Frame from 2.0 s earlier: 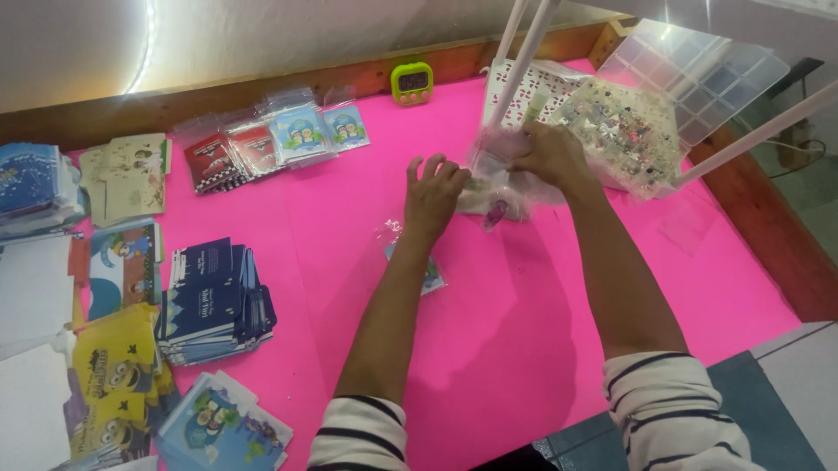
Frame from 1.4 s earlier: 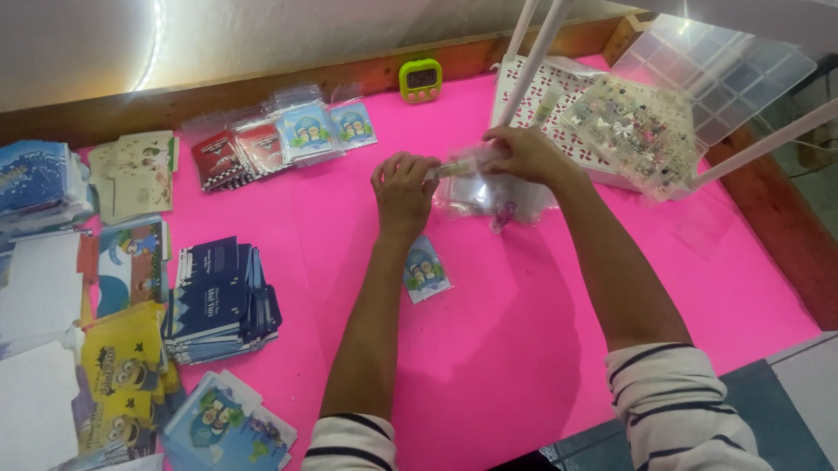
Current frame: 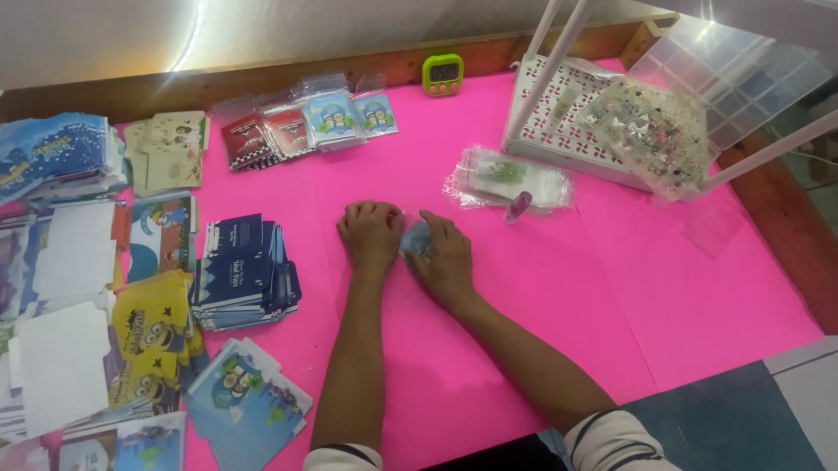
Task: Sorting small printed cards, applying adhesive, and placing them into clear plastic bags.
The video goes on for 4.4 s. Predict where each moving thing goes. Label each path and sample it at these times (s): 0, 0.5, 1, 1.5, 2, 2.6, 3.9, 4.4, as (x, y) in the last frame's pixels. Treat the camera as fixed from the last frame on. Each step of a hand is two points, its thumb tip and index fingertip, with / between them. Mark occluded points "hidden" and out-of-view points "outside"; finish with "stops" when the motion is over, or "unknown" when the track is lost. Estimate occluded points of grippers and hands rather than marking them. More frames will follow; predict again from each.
blue cartoon card in clear sleeve: (416, 241) (425, 250) (431, 248) (430, 251) (424, 239) (388, 126) (375, 115) (375, 115)
left hand: (399, 216)/(396, 215) (411, 217)/(411, 216) (424, 221)/(419, 218) (426, 226)/(422, 223) (408, 209)/(407, 203) (376, 196)/(364, 179) (370, 206)/(371, 194) (374, 208)/(381, 197)
right hand: (406, 250)/(422, 212) (436, 226)/(437, 217) (447, 223)/(444, 221) (440, 223)/(436, 223) (439, 232)/(438, 214) (404, 154)/(401, 125) (382, 200)/(379, 198) (261, 406)/(291, 353)

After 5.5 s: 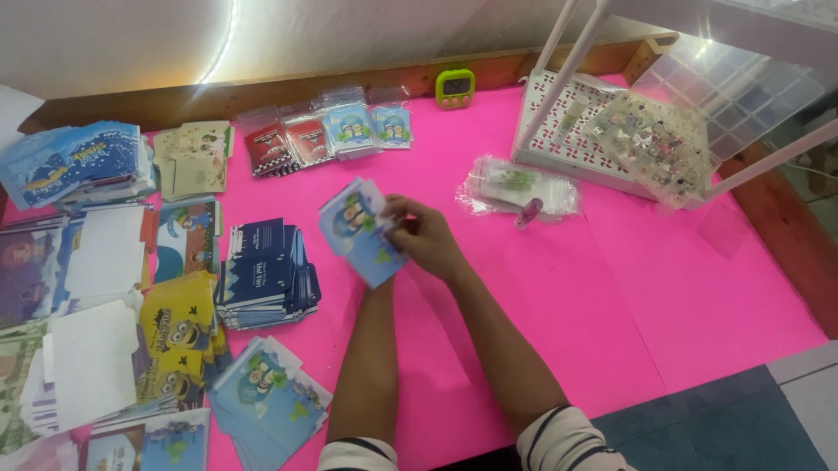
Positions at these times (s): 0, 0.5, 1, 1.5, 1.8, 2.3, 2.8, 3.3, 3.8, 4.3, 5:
blue cartoon card with white back: (364, 232) (413, 206) (417, 222) (423, 227) stops
purple glue stick: (529, 213) (529, 213) (529, 213) (528, 213) (526, 210) (461, 211) (453, 224) (449, 222) (453, 223) (440, 235) (412, 249)
left hand: (385, 204)/(392, 187) (374, 197)/(360, 182) (384, 213)/(369, 185) (390, 217)/(385, 190) (379, 210)/(377, 188) (392, 217)/(397, 201) (394, 212)/(393, 210) (381, 224)/(375, 208) (389, 224)/(393, 218) stops
right hand: (388, 240)/(379, 215) (440, 211)/(429, 213) (469, 229)/(466, 211) (510, 223)/(552, 201) (514, 216)/(539, 196) (461, 222)/(474, 195) (451, 232)/(459, 211) (447, 226)/(461, 205) (452, 224)/(470, 202) (434, 241)/(460, 207) (406, 257)/(411, 234)

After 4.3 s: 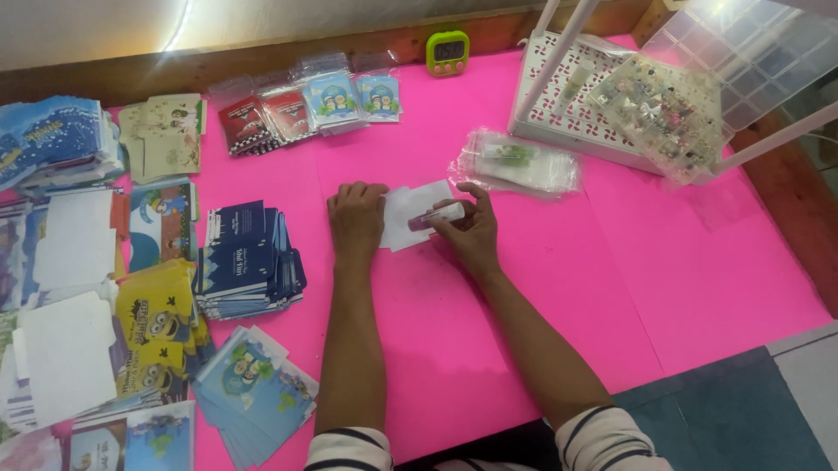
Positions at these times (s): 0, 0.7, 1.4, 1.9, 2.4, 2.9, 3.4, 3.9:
purple glue stick: (436, 217) (406, 232) (414, 231) (429, 226) (408, 230) (391, 228) (381, 200) (376, 186)
left hand: (378, 198)/(385, 192) (380, 199)/(386, 193) (379, 199)/(386, 193) (379, 199)/(386, 193) (364, 191)/(369, 172) (371, 196)/(375, 172) (363, 197)/(368, 166) (371, 198)/(367, 167)
right hand: (429, 223)/(457, 187) (400, 241)/(405, 216) (407, 240)/(408, 218) (424, 233)/(425, 209) (403, 237)/(410, 217) (388, 236)/(388, 215) (375, 209)/(377, 185) (363, 193)/(371, 171)

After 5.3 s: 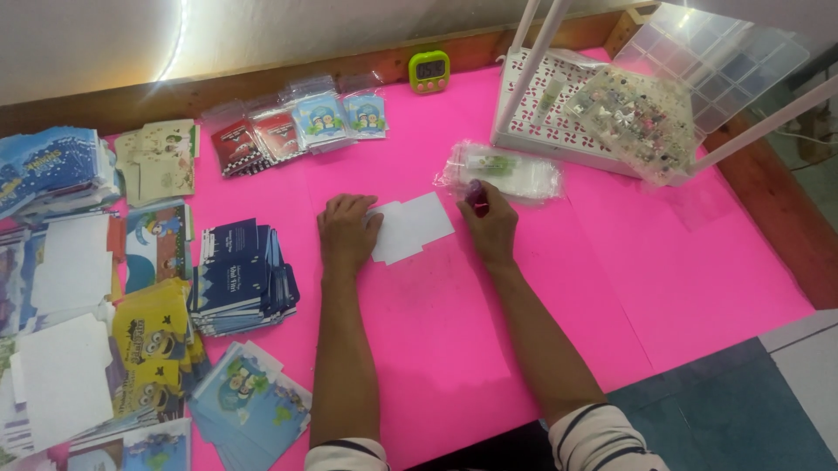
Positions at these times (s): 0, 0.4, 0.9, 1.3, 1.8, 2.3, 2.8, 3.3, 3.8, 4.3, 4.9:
left hand: (378, 214)/(375, 200) (376, 213)/(372, 199) (377, 217)/(374, 198) (379, 218)/(376, 198) (389, 239)/(385, 206) (363, 214)/(367, 205) (359, 214)/(357, 199) (345, 209)/(344, 196) (376, 228)/(370, 199) (373, 219)/(366, 201) (388, 255)/(378, 217)
right hand: (458, 202)/(474, 186) (461, 213)/(491, 182) (408, 257)/(407, 238) (406, 260)/(403, 238) (409, 244)/(406, 239) (407, 248)/(405, 242) (382, 266)/(395, 230) (368, 253)/(400, 244) (387, 247)/(397, 233) (411, 271)/(404, 242) (406, 252)/(406, 240)

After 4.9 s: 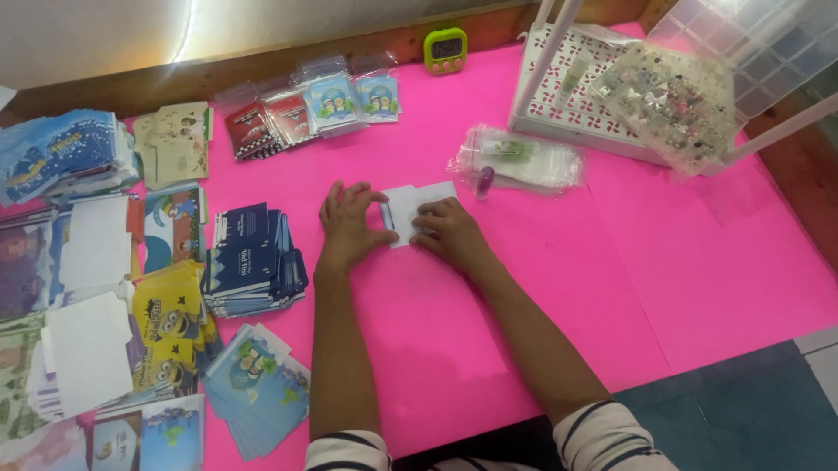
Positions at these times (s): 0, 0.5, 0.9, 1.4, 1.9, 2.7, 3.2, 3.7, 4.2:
blue cartoon card with white back: (419, 213) (418, 211) (417, 210) (419, 210) (418, 208) (407, 203) (408, 199) (392, 205) (389, 204)
left hand: (396, 241)/(386, 202) (401, 252)/(394, 235) (393, 239)/(392, 229) (407, 241)/(390, 196) (396, 243)/(387, 198) (393, 239)/(394, 203) (393, 237)/(410, 220) (371, 232)/(372, 189) (375, 211)/(360, 178)
right hand: (415, 238)/(415, 226) (413, 233)/(414, 228) (414, 229)/(415, 227) (420, 229)/(414, 224) (427, 223)/(425, 217) (424, 229)/(418, 210) (430, 223)/(445, 188) (412, 241)/(397, 230) (414, 235)/(404, 221)

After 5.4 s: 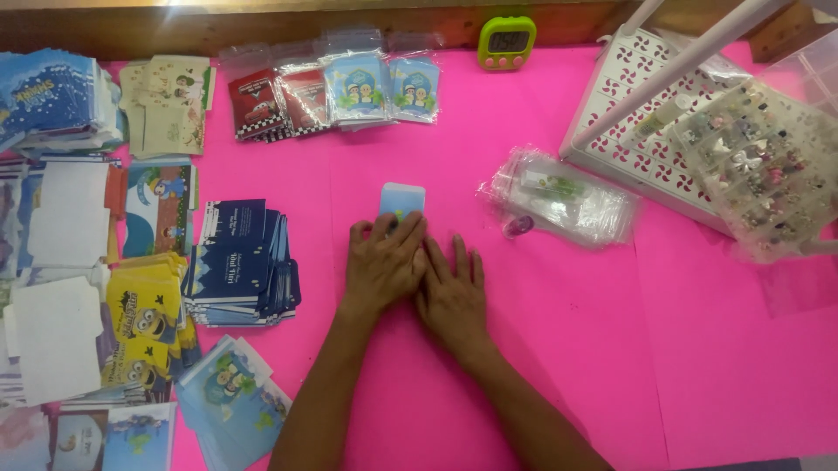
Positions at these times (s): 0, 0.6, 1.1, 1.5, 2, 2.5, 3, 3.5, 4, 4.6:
blue cartoon card with white back: (401, 216) (401, 217) (409, 223) (403, 220) (408, 226) (408, 226) (406, 229) (404, 226) (389, 233) (358, 229)
single clear plastic bag: hidden hidden hidden hidden hidden hidden (580, 215) (449, 268) (453, 259) (446, 260)
left hand: (416, 247)/(425, 221) (375, 222)/(372, 212) (399, 229)/(390, 213) (442, 249)/(417, 224) (425, 236)/(423, 237) (422, 237)/(422, 233) (428, 243)/(419, 232) (429, 245)/(406, 221) (401, 247)/(372, 194) (354, 233)/(330, 200)
right hand: (420, 282)/(418, 249) (404, 286)/(418, 250) (404, 287)/(417, 244) (575, 232)/(576, 228) (552, 220)/(559, 222) (551, 221)/(559, 229) (597, 245)/(593, 241) (459, 253)/(465, 230) (461, 252)/(471, 239) (437, 268)/(456, 229)

